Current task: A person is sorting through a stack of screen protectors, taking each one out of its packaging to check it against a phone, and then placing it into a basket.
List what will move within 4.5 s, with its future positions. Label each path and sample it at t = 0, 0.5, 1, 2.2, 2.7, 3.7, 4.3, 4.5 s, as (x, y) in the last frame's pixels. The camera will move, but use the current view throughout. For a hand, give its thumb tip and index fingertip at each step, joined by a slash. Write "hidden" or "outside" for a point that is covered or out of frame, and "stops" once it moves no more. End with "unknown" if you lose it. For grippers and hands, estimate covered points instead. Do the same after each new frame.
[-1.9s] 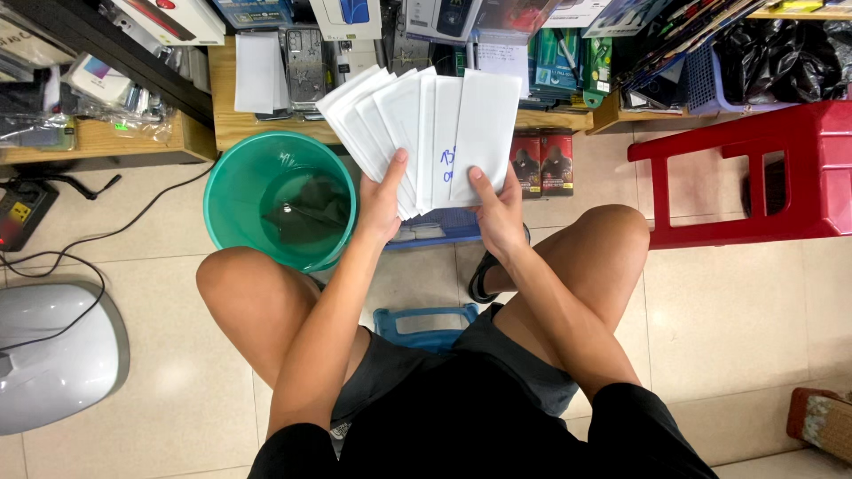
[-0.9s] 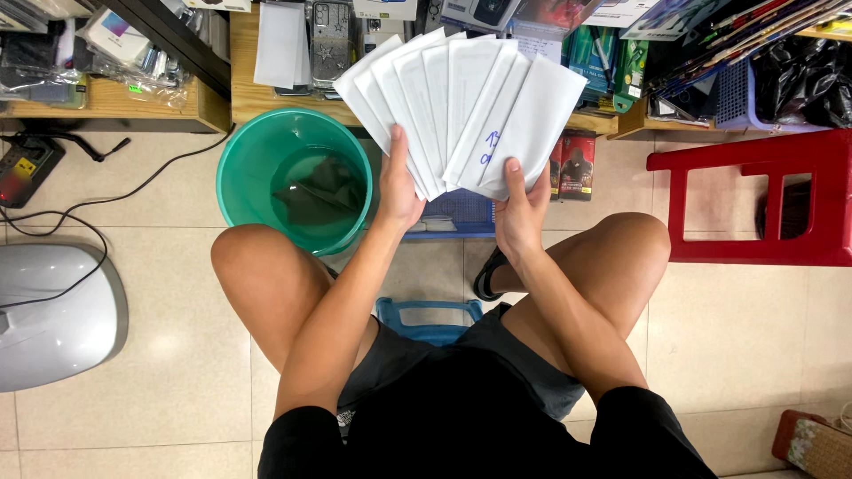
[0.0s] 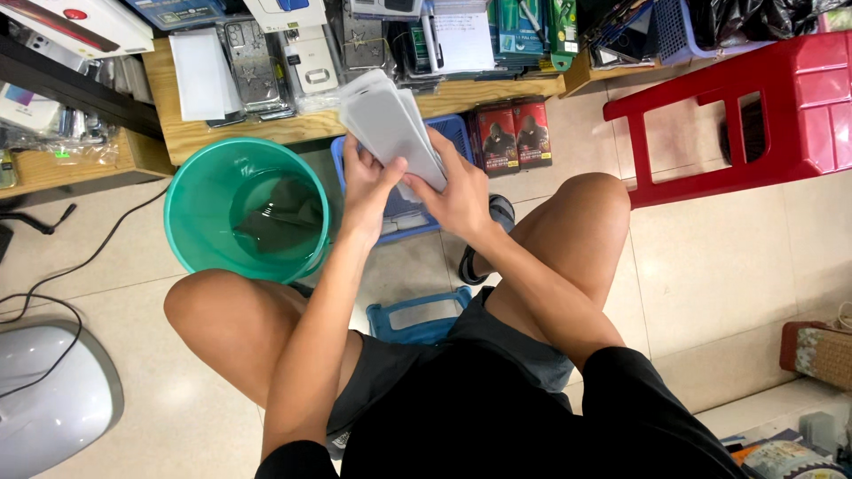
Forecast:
stack of white sleeves: (390, 130) (346, 152) (361, 159) (370, 164) (357, 160) (392, 184) (382, 174) (382, 174)
plain white sleeve: hidden hidden hidden hidden hidden (392, 181) (383, 155) (372, 149)
left hand: (406, 158)/(355, 122) (369, 143)/(314, 119) (416, 173)/(341, 113) (410, 160)/(349, 130) (403, 156)/(323, 155) (430, 218)/(420, 200) (403, 183)/(386, 162) (366, 151)/(316, 141)
right hand: (401, 174)/(423, 126) (425, 152)/(410, 126) (415, 159)/(405, 132) (451, 113)/(399, 113) (385, 185)/(390, 174) (401, 191)/(405, 188) (398, 169)/(402, 169) (398, 146)/(395, 147)

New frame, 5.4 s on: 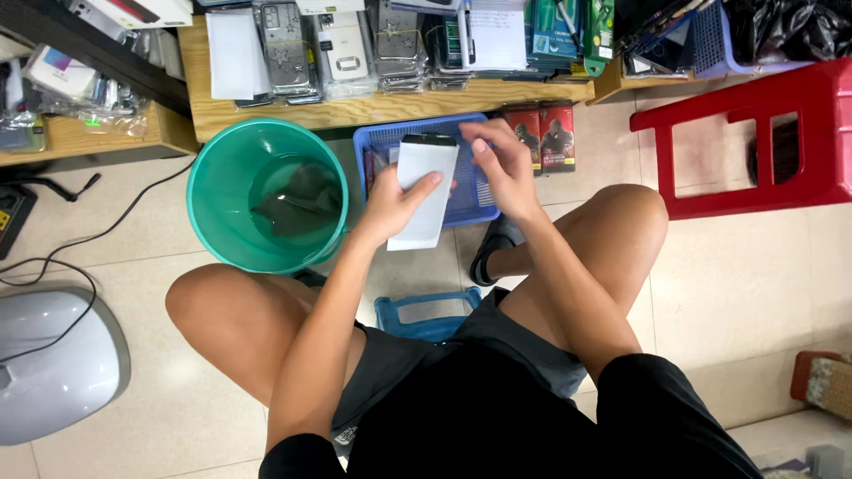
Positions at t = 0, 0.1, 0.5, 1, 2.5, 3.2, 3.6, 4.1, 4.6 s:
plain white sleeve: (422, 196) (429, 204) (444, 214) (442, 223) (448, 230) (380, 155) (377, 120) (362, 112) (361, 112)
black screen protector with eagle logo: (429, 140) (441, 150) (472, 146) (483, 163) (486, 130) (474, 116) (426, 146) (414, 142) (414, 144)
left hand: (455, 175)/(444, 187) (464, 184)/(449, 198) (482, 205)/(471, 213) (465, 214)/(471, 210) (463, 222)/(469, 218) (381, 155)/(364, 119) (391, 133)/(387, 141) (380, 127)/(375, 146) (381, 125)/(374, 122)
right hand: (474, 142)/(461, 129) (466, 148)/(457, 136) (497, 113)/(485, 111) (518, 100)/(500, 112) (520, 126)/(484, 89) (513, 114)/(446, 118) (463, 143)/(408, 159) (448, 145)/(390, 168) (450, 144)/(391, 176)

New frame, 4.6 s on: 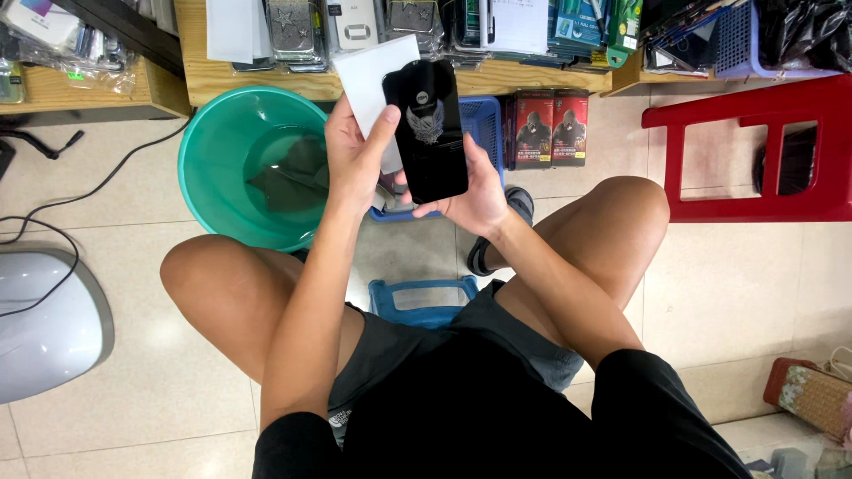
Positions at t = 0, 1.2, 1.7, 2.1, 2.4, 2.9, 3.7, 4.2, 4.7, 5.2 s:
plain white sleeve: (373, 93) (393, 134) (365, 104) (368, 108) (393, 131) (441, 163) (459, 207) (466, 213) (456, 195) (414, 131)
black screen protector with eagle logo: (427, 132) (415, 117) (410, 119) (413, 122) (437, 127) (543, 89) (509, 111) (508, 120) hidden hidden
left hand: (393, 108)/(385, 104) (399, 115)/(394, 87) (393, 105)/(382, 75) (399, 108)/(387, 76) (423, 127)/(398, 103) (441, 137)/(445, 148) (475, 190)/(460, 204) (473, 189)/(442, 202) (459, 170)/(445, 186) (397, 114)/(380, 82)
right hand: (466, 134)/(400, 164) (416, 165)/(442, 113) (451, 146)/(447, 122) (450, 149)/(449, 126) (418, 167)/(464, 108) (560, 106)/(515, 66) (554, 103)/(479, 93) (579, 98)/(533, 51) (526, 114)/(458, 154) (435, 165)/(441, 165)

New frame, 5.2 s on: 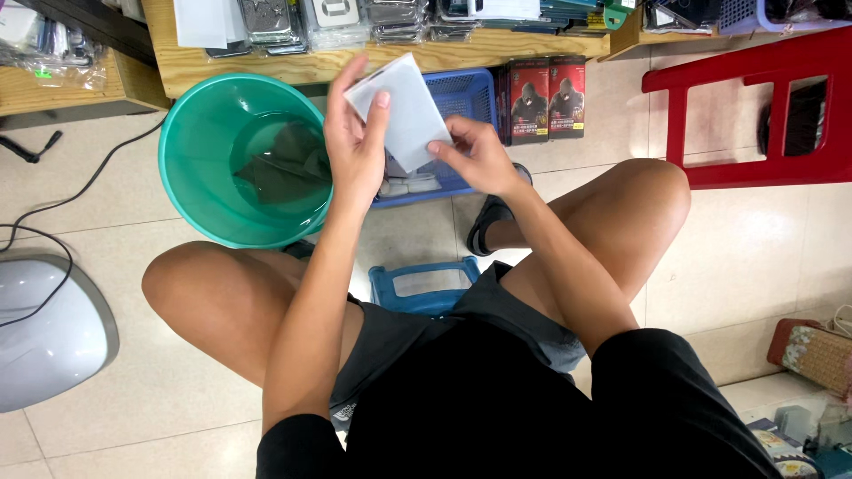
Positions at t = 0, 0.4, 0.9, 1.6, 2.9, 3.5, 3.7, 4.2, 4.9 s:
plain white sleeve: (401, 113) (461, 140) (455, 129) (450, 115) (450, 115) hidden hidden hidden hidden
white sleeve with blue handwriting: (402, 127) (402, 127) (402, 127) (388, 115) (405, 128) (512, 174) (494, 173) (499, 200) (444, 135)
black screen protector with eagle logo: hidden hidden hidden hidden hidden (476, 94) (489, 95) (499, 97) (501, 100)
left hand: (382, 94)/(361, 60) (417, 129)/(412, 104) (405, 140)/(407, 125) (424, 169)/(424, 154) (419, 98)/(420, 109) (471, 162)/(452, 182) (459, 169)/(464, 165) (458, 191)/(474, 180) (426, 132)/(436, 124)
right hand: (428, 147)/(433, 146) (468, 155)/(471, 155) (465, 149)/(482, 149) (404, 161)/(417, 161) (429, 181)/(442, 132) (487, 91)/(484, 90) (512, 69)/(504, 74) (523, 133)/(464, 83) (554, 78)/(469, 78)

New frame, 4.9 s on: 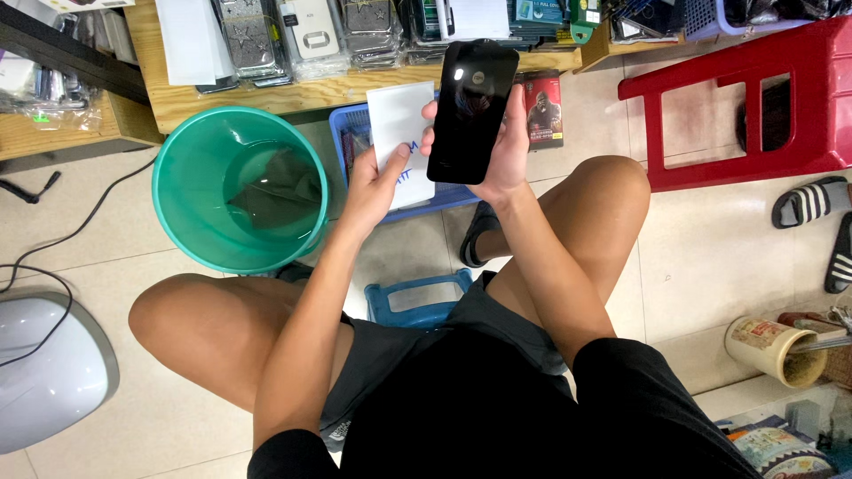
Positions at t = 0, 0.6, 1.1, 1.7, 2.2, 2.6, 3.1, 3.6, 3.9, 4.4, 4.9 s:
white sleeve with blue handwriting: (402, 146) (360, 124) (319, 109) (346, 130) (320, 125) (315, 122) (325, 118) (321, 121) (330, 134) (366, 176) (364, 210)
black screen protector with eagle logo: (471, 113) (435, 136) (401, 172) (404, 129) (388, 138) (391, 138) (398, 140) (400, 142) (407, 139) (492, 98) (502, 93)
left hand: (405, 148)/(416, 140) (388, 134)/(394, 146) (358, 114)/(371, 146) (374, 129)/(395, 133) (370, 119)/(394, 135) (368, 117)/(388, 124) (378, 125)/(392, 111) (383, 126)/(397, 125) (406, 143)/(395, 127) (405, 144)/(407, 157) (429, 173)/(419, 188)
right hand: (518, 89)/(439, 95) (474, 99)/(403, 124) (422, 142)/(377, 165) (415, 136)/(415, 109) (425, 135)/(411, 114) (425, 146)/(425, 121) (426, 141)/(436, 107) (431, 141)/(436, 112) (388, 177)/(420, 110) (515, 90)/(477, 57) (549, 85)/(474, 61)

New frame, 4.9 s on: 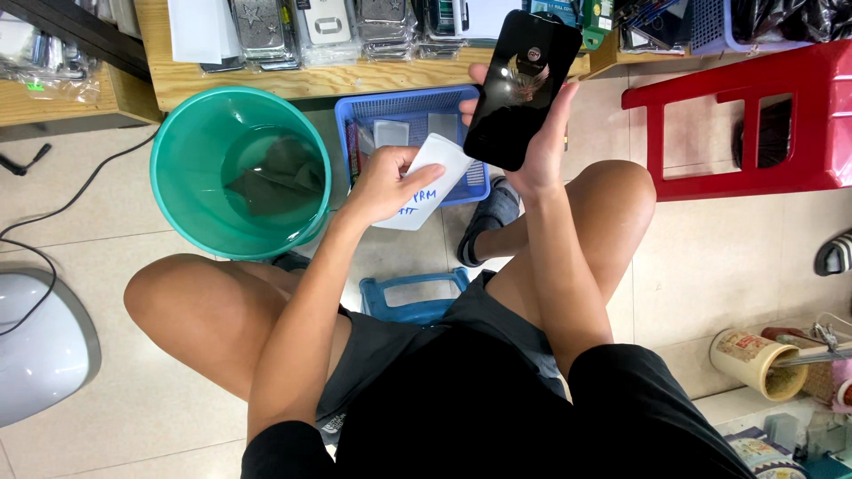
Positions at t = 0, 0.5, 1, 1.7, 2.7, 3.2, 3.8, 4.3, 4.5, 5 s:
white sleeve with blue handwriting: (425, 184) (434, 199) (428, 189) (408, 147) (441, 134) (442, 127) stops
black screen protector with eagle logo: (522, 90) (492, 103) (470, 111) hidden hidden hidden hidden hidden hidden hidden
plain white sleeve: hidden hidden hidden hidden (387, 129) (387, 129) (387, 119) (399, 119) (405, 117) (360, 94)
left hand: (440, 167)/(429, 182) (454, 181)/(442, 194) (446, 170)/(449, 173) (411, 125)/(413, 137) (360, 120)/(349, 103) (374, 121)/(361, 105) (387, 127)/(378, 116) (389, 133)/(380, 122) (385, 131)/(374, 117) (393, 107)/(347, 104)
right hand: (571, 85)/(496, 57) (538, 95)/(469, 67) (538, 93)/(491, 66) (429, 148)/(429, 120) (445, 171)/(442, 176) (415, 168)/(419, 177) (403, 166)/(405, 167) (421, 157)/(422, 158) (418, 156)/(419, 156) (393, 149)/(401, 154)

